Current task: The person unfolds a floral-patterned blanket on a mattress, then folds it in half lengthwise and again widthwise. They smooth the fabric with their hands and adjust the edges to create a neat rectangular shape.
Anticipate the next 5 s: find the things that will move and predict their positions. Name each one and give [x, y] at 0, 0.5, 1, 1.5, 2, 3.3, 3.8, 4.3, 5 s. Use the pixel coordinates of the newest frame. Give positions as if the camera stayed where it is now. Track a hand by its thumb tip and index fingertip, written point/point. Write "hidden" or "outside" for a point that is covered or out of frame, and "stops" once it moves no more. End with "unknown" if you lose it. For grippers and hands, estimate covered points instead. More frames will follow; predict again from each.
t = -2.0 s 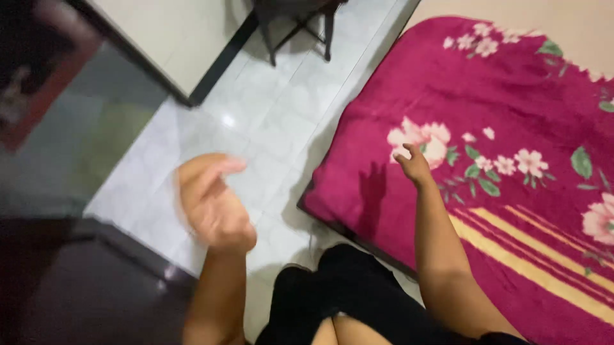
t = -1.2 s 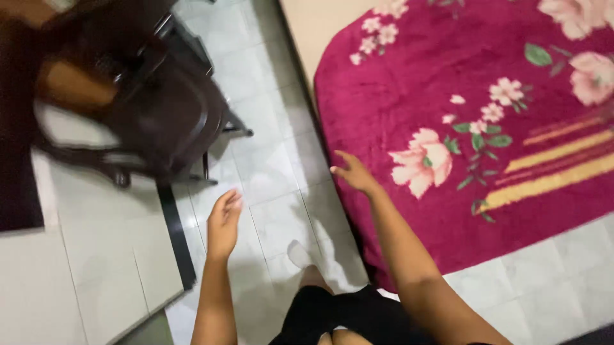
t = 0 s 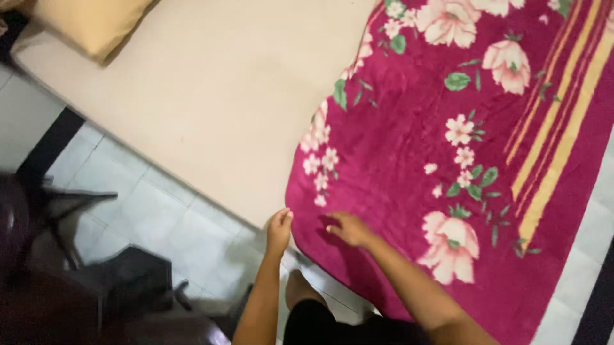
magenta floral blanket: [451, 134] [454, 156] [472, 200] [460, 198] [457, 152] [390, 136] [378, 154] [367, 145] [386, 134]
left hand: [289, 212]/[289, 207] [333, 181]/[328, 181] [352, 174]/[351, 172] [393, 155]/[390, 151] [409, 110]/[395, 81] [162, 174]/[156, 151] [290, 214]/[300, 188] [293, 208]/[290, 200] [378, 280]/[357, 251]
right hand: [328, 229]/[326, 216] [307, 205]/[315, 162] [467, 232]/[483, 235] [409, 222]/[432, 207] [407, 215]/[423, 203] [304, 198]/[317, 184] [352, 242]/[366, 231] [398, 293]/[405, 275] outside/[540, 338]

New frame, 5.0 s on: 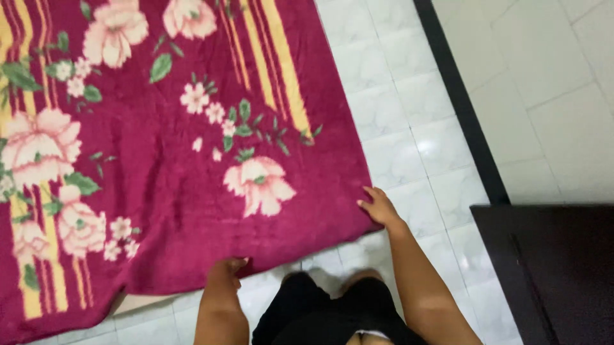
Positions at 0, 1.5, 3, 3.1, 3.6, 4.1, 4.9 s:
magenta floral blanket: [173, 144] [193, 150] [201, 69] [205, 67] [237, 47] [242, 48] [177, 97]
left hand: [249, 256]/[223, 249] [318, 142]/[314, 150] [357, 189]/[340, 184] [359, 196]/[344, 192] [432, 154]/[423, 154] [451, 149]/[448, 151] [167, 227]/[123, 247]
right hand: [358, 204]/[363, 189] [355, 47]/[346, 43] [322, 29]/[316, 40] [325, 27]/[321, 38] outside/[383, 2] outside [95, 26]/[54, 3]

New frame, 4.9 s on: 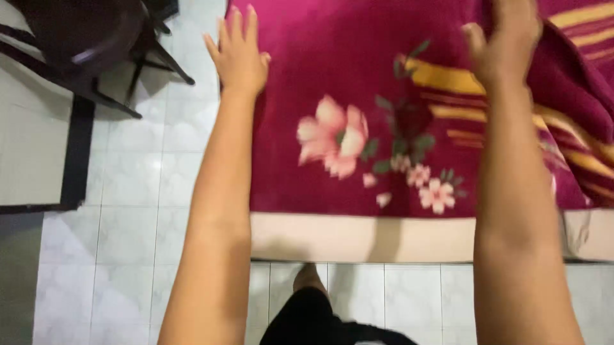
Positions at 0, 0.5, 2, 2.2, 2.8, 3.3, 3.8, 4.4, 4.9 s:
magenta floral blanket: [413, 105] [412, 116] [424, 183] [484, 92] [484, 92] [484, 92] [484, 92] [484, 92] outside
left hand: [259, 59]/[244, 14] [249, 184]/[234, 179] [274, 257]/[255, 243] [365, 259]/[354, 234] [613, 308]/[609, 271] outside outside outside outside
right hand: [470, 33]/outside [399, 227]/[397, 192] [401, 297]/[404, 275] [469, 314]/[482, 297] outside outside outside outside outside

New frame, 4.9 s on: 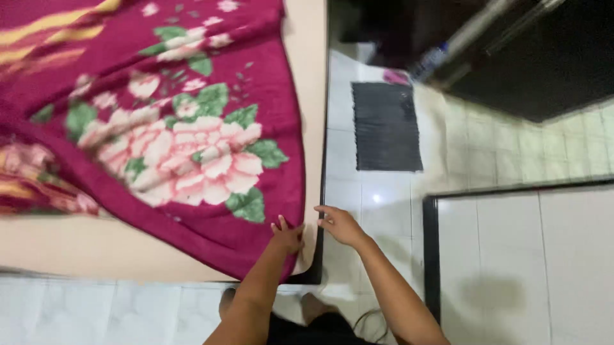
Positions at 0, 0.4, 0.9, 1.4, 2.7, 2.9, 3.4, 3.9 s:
magenta floral blanket: [158, 120] [166, 137] [189, 151] [196, 158] [277, 243] [264, 225] [249, 203] [264, 179]
left hand: [311, 240]/[306, 221] [286, 233]/[285, 225] [276, 286]/[266, 268] [246, 303]/[249, 299] [400, 288]/[404, 288] [405, 288]/[408, 292] [385, 270]/[393, 274] [391, 224]/[394, 226]
right hand: [322, 223]/[318, 208] [329, 225]/[322, 214] [285, 191]/[277, 154] [307, 238]/[298, 236] [378, 332]/[331, 310] [331, 293]/[312, 259] [349, 278]/[315, 277] [333, 236]/[325, 236]

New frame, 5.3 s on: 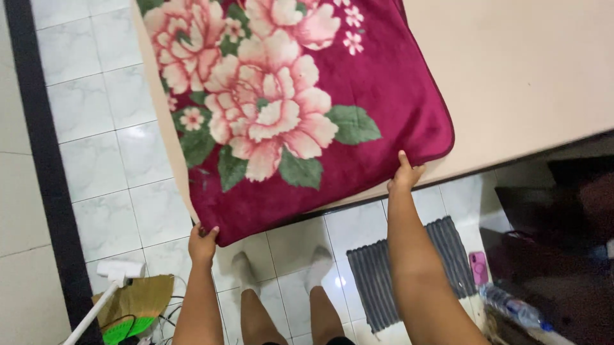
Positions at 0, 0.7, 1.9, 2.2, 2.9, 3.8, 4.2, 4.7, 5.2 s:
magenta floral blanket: [293, 105] [293, 113] [267, 139] [316, 133] [267, 135] [303, 136] [314, 136] [302, 140] [296, 144]
left hand: [217, 227]/[202, 222] [190, 235]/[185, 238] [267, 233]/[241, 212] [197, 246]/[208, 234] [196, 259]/[199, 248] [201, 243]/[212, 242] [214, 233]/[218, 233] [263, 241]/[238, 231] [214, 259]/[213, 235]
right hand: [402, 150]/[417, 155] [422, 171]/[430, 167] [278, 203]/[282, 214] [465, 177]/[452, 151] [396, 190]/[396, 184] [411, 167]/[428, 173] [503, 110]/[499, 102] [439, 162]/[438, 165] [447, 164]/[454, 166]

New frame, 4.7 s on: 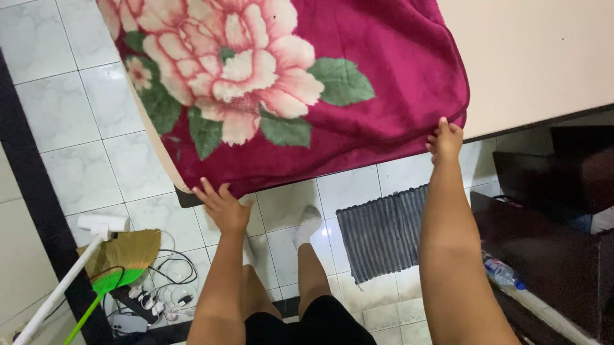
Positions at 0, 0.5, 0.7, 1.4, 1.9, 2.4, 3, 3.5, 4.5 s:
magenta floral blanket: [293, 86] [285, 90] [283, 99] [275, 111] [269, 88] [247, 3] stops
left hand: [249, 198]/[221, 187] [195, 216]/[193, 191] [183, 221]/[160, 211] [161, 245]/[152, 232] [226, 196]/[196, 172] [134, 218]/[94, 204] outside outside unknown
right hand: [443, 118]/[442, 121] [453, 121]/[460, 122] [433, 135]/[445, 140] [409, 171]/[411, 173] [349, 147]/[357, 124] [326, 159]/[346, 143] [135, 89]/[144, 63] outside outside

